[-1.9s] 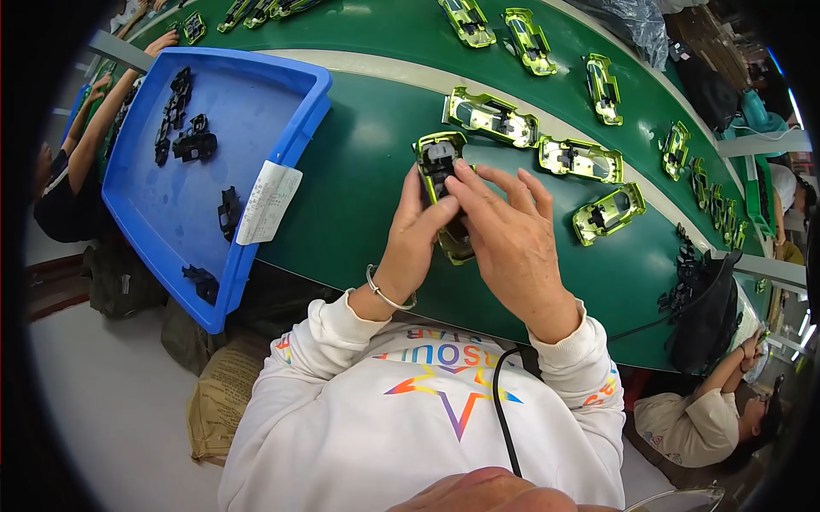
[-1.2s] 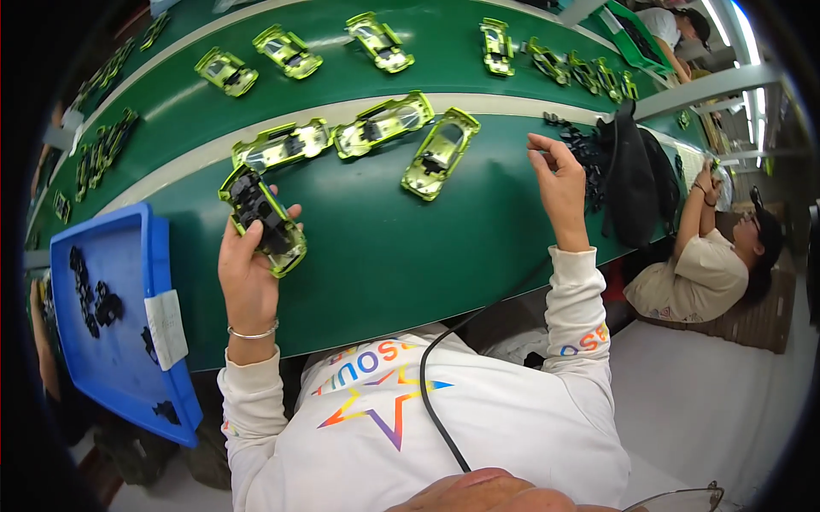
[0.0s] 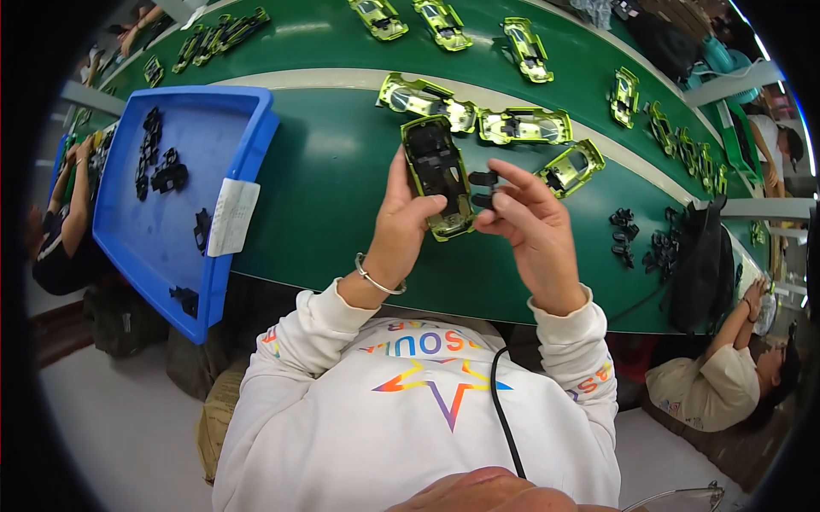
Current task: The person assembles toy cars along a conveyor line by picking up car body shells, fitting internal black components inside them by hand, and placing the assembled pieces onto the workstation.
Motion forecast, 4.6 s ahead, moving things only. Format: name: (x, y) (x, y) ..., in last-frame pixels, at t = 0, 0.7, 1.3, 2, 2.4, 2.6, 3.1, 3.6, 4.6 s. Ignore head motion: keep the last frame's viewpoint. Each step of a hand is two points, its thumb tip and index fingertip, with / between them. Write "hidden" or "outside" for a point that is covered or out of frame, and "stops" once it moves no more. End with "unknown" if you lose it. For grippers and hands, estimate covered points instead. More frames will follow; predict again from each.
green toy car shell: (438, 177) (387, 160) (389, 160) (393, 168) (368, 142) (336, 116) (290, 24) (259, 31) (259, 31)
green toy car shell: (378, 17) (378, 17) (378, 17) (378, 17) (378, 17) (378, 17) (378, 17) (311, 16) (177, 277)
black car interior piece: (434, 164) (384, 149) (387, 149) (392, 150) (363, 123) (331, 99) (287, 21) (259, 30) (259, 30)
small black seat part: (483, 188) (428, 178) (418, 172) (405, 169) (387, 142) (372, 117) hidden hidden hidden
left hand: (437, 199)/(419, 138) (432, 203)/(383, 129) (419, 192)/(376, 132) (399, 184)/(379, 136) (388, 154)/(371, 115) (375, 129)/(350, 97) (195, 292)/(183, 220) (171, 197)/(164, 155) (184, 284)/(218, 218)
right hand: (502, 198)/(495, 163) (444, 188)/(447, 168) (430, 181)/(434, 172) (415, 180)/(411, 168) (403, 168)/(405, 140) (394, 144)/(394, 115) (329, 20)/(337, 18) (335, 27)/outside (205, 183)/(188, 184)

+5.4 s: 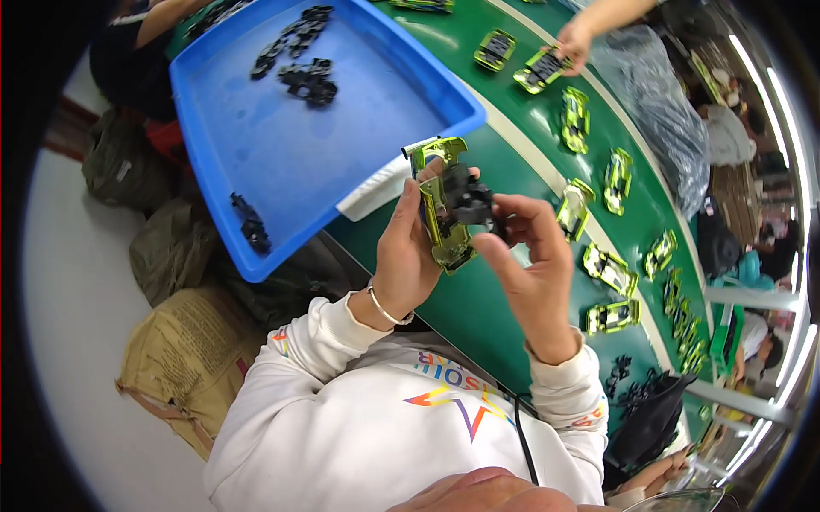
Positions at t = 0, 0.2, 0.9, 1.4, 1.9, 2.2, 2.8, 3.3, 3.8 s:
green toy car shell: (442, 202) (492, 221) (501, 224) (502, 222) (507, 219) (508, 224) (513, 232) (509, 227) (505, 227)
black car interior piece: (474, 202) (510, 228) (520, 225) (517, 222) (519, 220) (521, 224) (526, 230) (521, 220) (516, 221)
left hand: (402, 178)/(452, 159) (460, 196)/(506, 186) (475, 197)/(520, 194) (472, 195)/(521, 193) (478, 197)/(521, 195) (483, 197)/(526, 198) (477, 200)/(531, 198) (486, 200)/(528, 198) (489, 199)/(527, 200)
right hand: (470, 243)/(498, 202) (504, 255)/(532, 231) (514, 261)/(537, 233) (504, 263)/(531, 232) (506, 264)/(533, 233) (512, 270)/(536, 233) (515, 280)/(544, 247) (514, 274)/(531, 239) (515, 277)/(526, 238)

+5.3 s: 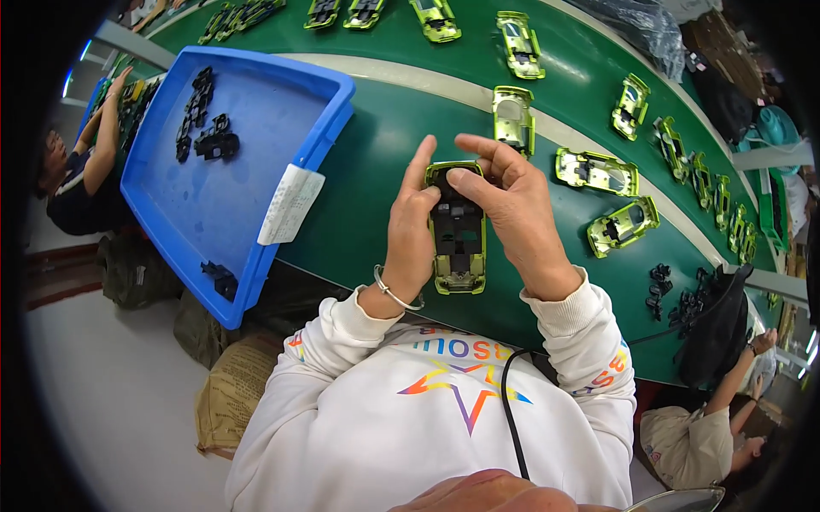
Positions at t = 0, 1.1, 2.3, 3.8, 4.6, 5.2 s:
green toy car shell: (457, 228) (520, 212) (464, 172) (442, 168) (442, 157) (451, 170)
black car interior piece: (457, 218) (525, 201) (466, 164) (439, 145) (439, 134) (449, 143)
small black seat part: hidden (643, 219) (475, 184) (441, 154) (442, 146) (447, 155)
left hand: (425, 186)/(436, 145) (480, 173)/(501, 184) (463, 187)/(458, 143) (426, 163)/(443, 129) (427, 153)/(444, 129) (436, 163)/(444, 139)
right hand: (453, 177)/(459, 146) (640, 227)/(643, 220) (499, 180)/(494, 173) (462, 159)/(462, 137) (460, 155)/(460, 131) (459, 167)/(457, 144)

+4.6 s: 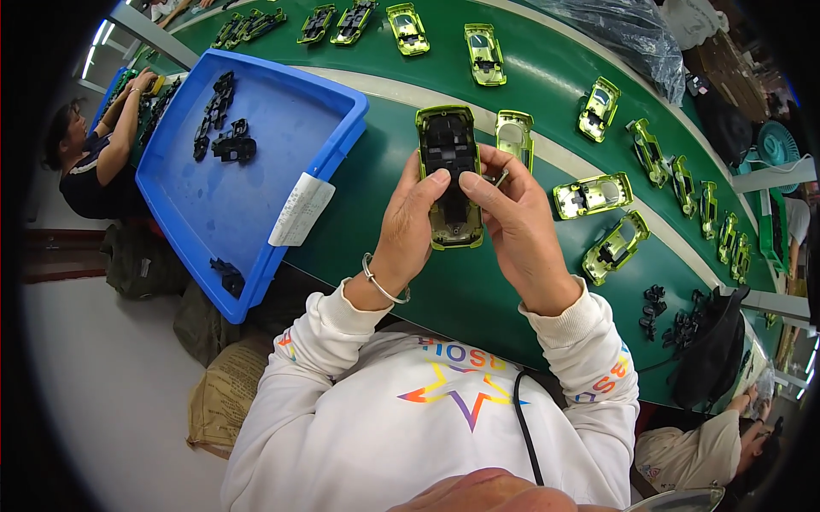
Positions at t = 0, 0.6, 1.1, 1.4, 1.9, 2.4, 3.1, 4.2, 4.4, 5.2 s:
green toy car shell: (450, 177) (455, 188) (461, 193) (465, 198) (479, 202) (478, 195) (335, 39) (352, 21) stops
green toy car shell: (407, 29) (407, 29) (407, 29) (407, 29) (407, 29) (407, 29) (388, 23) (535, 106) (543, 181) (477, 213)
green toy car shell: (484, 54) (484, 54) (484, 54) (484, 54) (484, 54) (484, 54) (484, 54) hidden hidden (553, 273)
black car interior piece: (448, 156) (454, 164) (460, 173) (466, 176) (480, 183) (480, 176) (334, 35) (352, 20) stops
small black seat part: (451, 166) (455, 175) (461, 187) (467, 189) (480, 195) (478, 189) hidden hidden hidden hidden
left hand: (437, 172)/(454, 150) (445, 182)/(453, 159) (455, 218)/(442, 146) (466, 222)/(454, 153) (477, 231)/(461, 156) (475, 219)/(465, 149) (341, 33)/(338, 34) (506, 49)/(511, 80) (519, 127)/(542, 143) (468, 161)/(489, 178)
right hand: (467, 176)/(469, 153) (466, 187)/(466, 165) (466, 206)/(470, 164) (470, 205)/(471, 171) (474, 213)/(481, 178) (502, 226)/(495, 168) (404, 66)/(399, 46) (539, 170)/(543, 161) (535, 271)/(539, 260) (537, 352)/(536, 348)

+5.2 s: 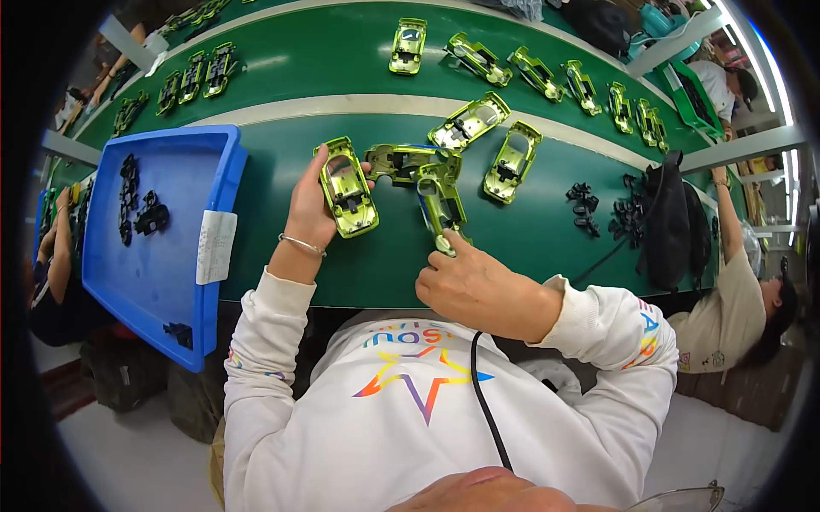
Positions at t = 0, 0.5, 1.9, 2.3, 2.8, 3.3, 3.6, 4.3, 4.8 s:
green toy car shell: (346, 187) (336, 174) (243, 246) (257, 249) (212, 284) (233, 262) (237, 289) (239, 238) (318, 167)
green toy car shell: (441, 211) (411, 237) stops
black car interior piece: hidden hidden (140, 279) (140, 279) (140, 279) (140, 279) (136, 277) (332, 144) (385, 162)
bunch of black car interior pieces: (151, 215) (151, 215) (151, 215) (170, 244) (254, 126) (295, 157) stops
left hand: (323, 148)/(350, 154) (316, 138)/(348, 139) (310, 195)/(330, 181) (309, 193)/(322, 176) (278, 232)/(296, 219) (295, 208)/(306, 187) (295, 222)/(302, 197) (270, 201)/(294, 188) (298, 146)/(342, 133)
right hand: (455, 290)/(453, 286) (564, 219)/(564, 213) (177, 262)/(144, 237) (186, 252)/(169, 246) (247, 142)/(236, 115) (178, 219)/(165, 206) (146, 286)/(129, 272) (349, 116)/(334, 135) (389, 192)/(380, 152)

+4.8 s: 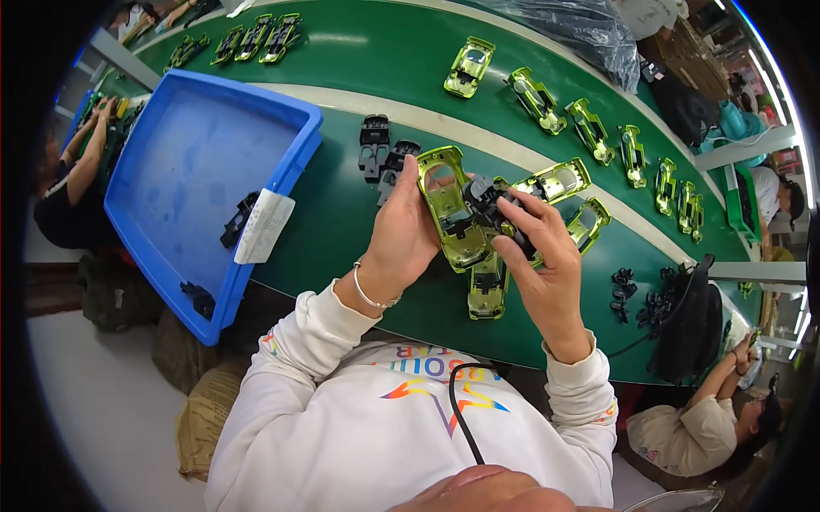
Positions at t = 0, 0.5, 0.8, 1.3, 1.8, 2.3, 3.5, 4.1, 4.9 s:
green toy car shell: (452, 209) (469, 194) (458, 191) (461, 197) (476, 198) (512, 216) (442, 199) stops
black car interior piece: (500, 214) (473, 197) (460, 189) (462, 187) (473, 183) (512, 206) (438, 184) (444, 186) (447, 183)
left hand: (407, 158)/(458, 161) (418, 172)/(463, 150) (412, 166)/(461, 152) unknown
right hand: (494, 246)/(502, 204) (466, 228)/(489, 203) (461, 238)/(472, 199) (485, 244)/(473, 206) (503, 248)/(495, 206) (595, 288)/(607, 263) (465, 222)/(459, 205) (471, 204)/(472, 199) (467, 202)/(470, 169)

